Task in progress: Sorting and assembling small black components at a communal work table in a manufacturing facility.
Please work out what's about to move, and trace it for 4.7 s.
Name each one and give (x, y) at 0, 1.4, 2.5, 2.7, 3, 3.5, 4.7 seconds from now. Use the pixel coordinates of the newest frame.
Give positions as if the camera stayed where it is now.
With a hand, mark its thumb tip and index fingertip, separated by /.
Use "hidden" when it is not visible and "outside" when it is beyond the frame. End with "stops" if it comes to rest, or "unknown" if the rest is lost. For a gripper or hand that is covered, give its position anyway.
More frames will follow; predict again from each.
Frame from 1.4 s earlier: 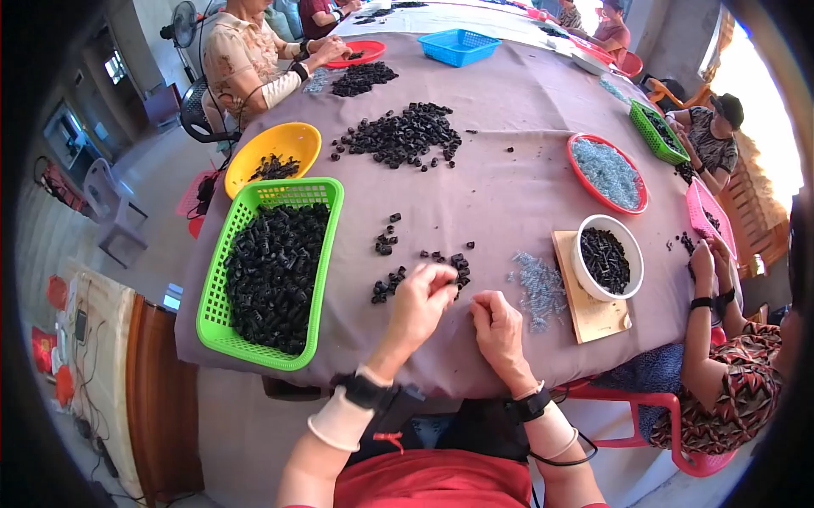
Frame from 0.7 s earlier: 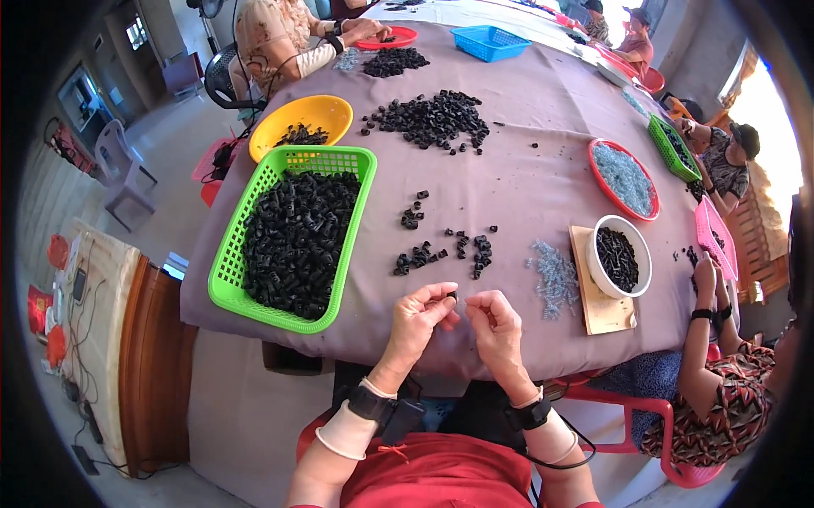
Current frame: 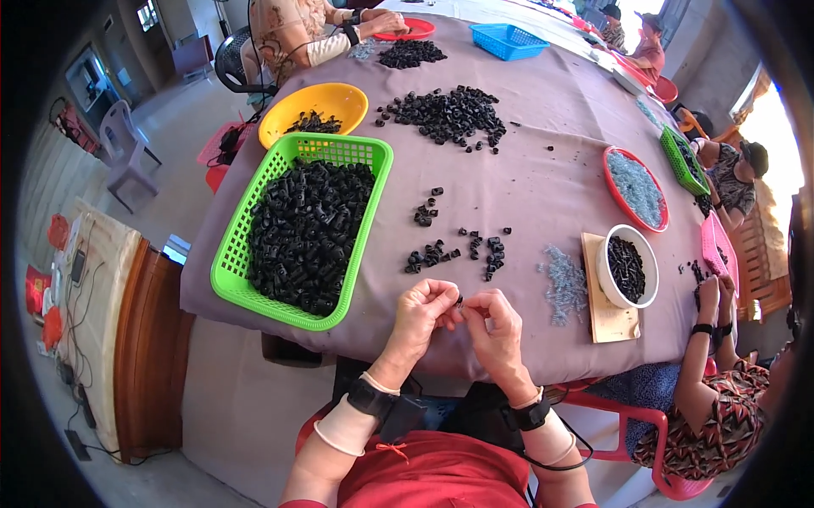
left hand: (453, 289)/(454, 289) (442, 282)/(445, 282) (450, 290)/(450, 284) (452, 290)/(452, 285) (459, 295)/(460, 291) (453, 290)/(451, 280) (392, 256)/(394, 257)
right hand: (468, 309)/(470, 305) (469, 267)/(464, 257) (458, 304)/(462, 301) (459, 305)/(463, 303) (460, 306)/(466, 304) (453, 303)/(450, 288) (470, 314)/(470, 306)

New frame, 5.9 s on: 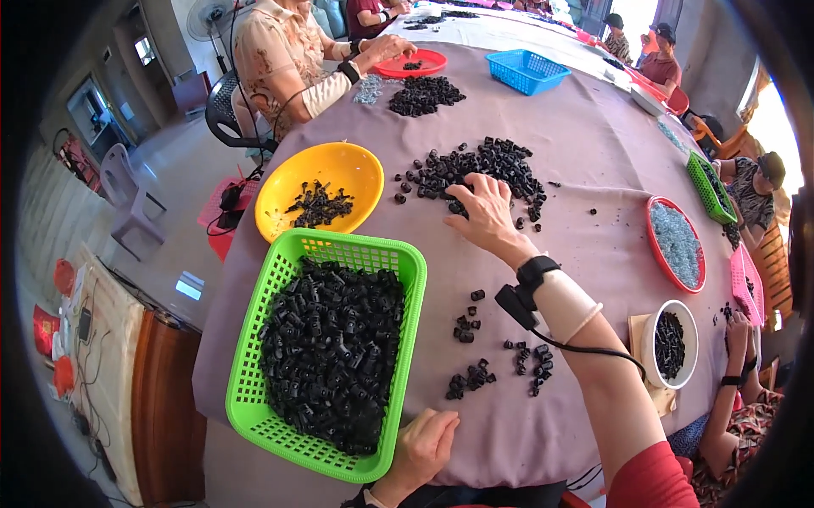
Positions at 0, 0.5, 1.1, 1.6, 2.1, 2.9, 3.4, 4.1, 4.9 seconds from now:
batch of black plastic caps: (496, 356) (496, 356) (496, 356) (496, 356) (504, 328) (512, 317) stops
right hand: (451, 219)/(453, 191) (503, 220)/(501, 208) (500, 249)/(498, 242) (526, 208)/(524, 191) (506, 307)/(501, 301) (508, 210)/(511, 200) (497, 170)/(500, 154) (482, 187)/(490, 180) (477, 219)/(474, 211)

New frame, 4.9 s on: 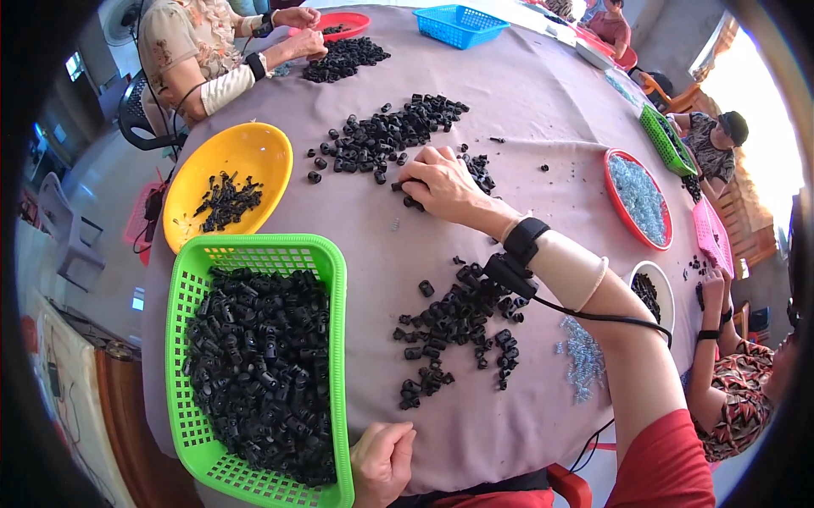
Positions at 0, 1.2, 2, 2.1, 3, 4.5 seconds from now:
right hand: (410, 188)/(406, 179) (459, 167)/(456, 149) (428, 216)/(424, 201) (418, 193)/(413, 176) (433, 295)/(422, 285) (364, 218)/(361, 200)

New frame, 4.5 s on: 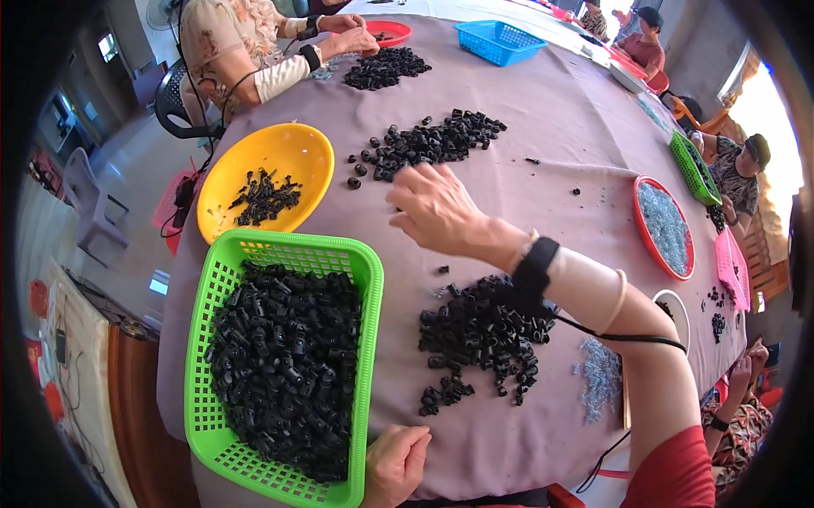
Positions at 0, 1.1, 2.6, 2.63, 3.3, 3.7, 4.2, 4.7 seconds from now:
pile of black plastic components: (430, 141) (463, 126) (477, 127) stops
right hand: (400, 227)/(399, 210) (467, 158)/(467, 154) (555, 229)/(554, 228) (561, 231)/(561, 230) (584, 253)/(581, 241) (598, 251)/(595, 244) (562, 205)/(564, 193) (391, 139)/(389, 127)

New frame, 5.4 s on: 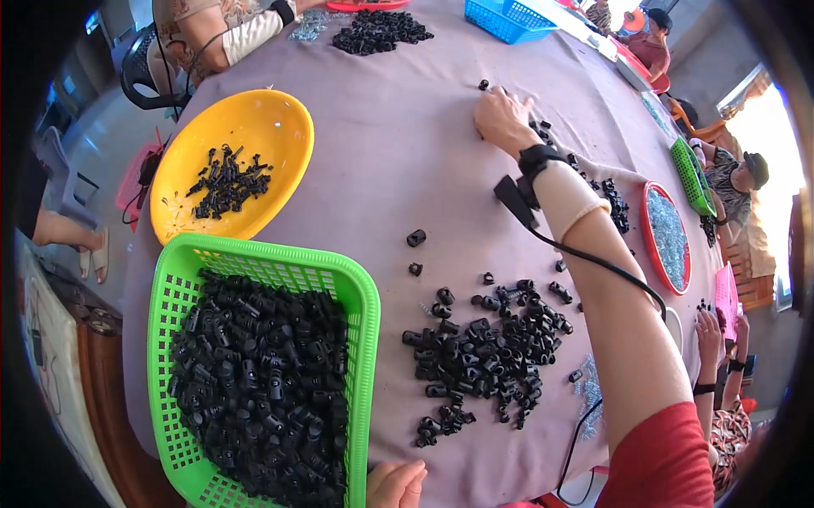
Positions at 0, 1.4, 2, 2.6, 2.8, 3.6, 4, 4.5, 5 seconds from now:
pile of black plastic components: (539, 132) hidden (603, 240) (616, 240) stops
left hand: (418, 472)/(417, 467) (418, 479)/(417, 472) (414, 469)/(413, 463) (412, 468)/(412, 464) (410, 475)/(408, 467) (412, 461)/(411, 457) (421, 453)/(422, 452) (415, 456)/(410, 447) (421, 449)/(418, 433)
right hand: (484, 114)/(486, 108) (505, 100)/(506, 97) (593, 180)/(593, 178) (576, 140)/(570, 134) (557, 102)/(546, 89) (547, 180)/(543, 179) (542, 275)/(538, 252) (529, 320)/(528, 293) (503, 331)/(510, 296)

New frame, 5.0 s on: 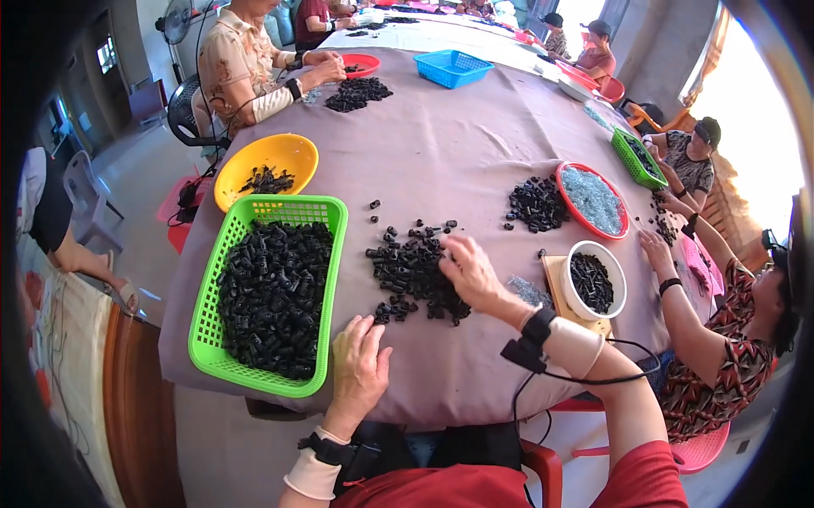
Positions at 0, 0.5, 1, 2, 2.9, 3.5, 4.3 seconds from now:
batch of black plastic caps: (417, 271) (410, 287) (412, 287) (418, 304) (431, 297) stops
right hand: (443, 265)/(445, 241) (408, 280)/(403, 264) (357, 246)/(352, 226) (403, 296)/(399, 273) (498, 224)/(504, 216) (489, 235)/(493, 221) (502, 249)/(495, 242)

